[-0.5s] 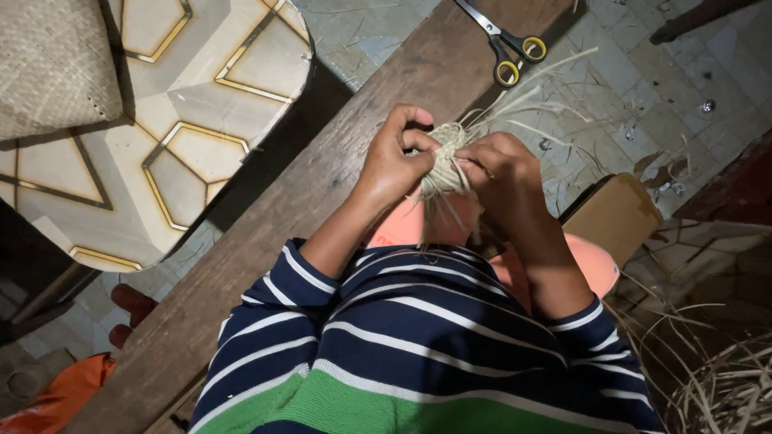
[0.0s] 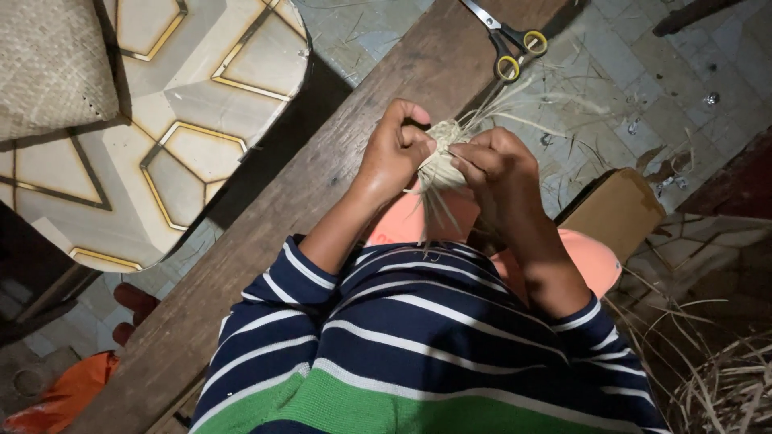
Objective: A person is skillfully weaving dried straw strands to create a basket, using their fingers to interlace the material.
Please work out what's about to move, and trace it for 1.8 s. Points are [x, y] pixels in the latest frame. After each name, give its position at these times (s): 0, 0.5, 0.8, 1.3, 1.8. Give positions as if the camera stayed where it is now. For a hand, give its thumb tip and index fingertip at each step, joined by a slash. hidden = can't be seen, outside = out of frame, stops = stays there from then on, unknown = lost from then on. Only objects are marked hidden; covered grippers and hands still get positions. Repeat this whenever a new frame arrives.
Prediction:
left hand: [429, 145]/[425, 118] [437, 153]/[430, 120] [436, 154]/[435, 122] [431, 155]/[441, 119] [439, 162]/[439, 131]

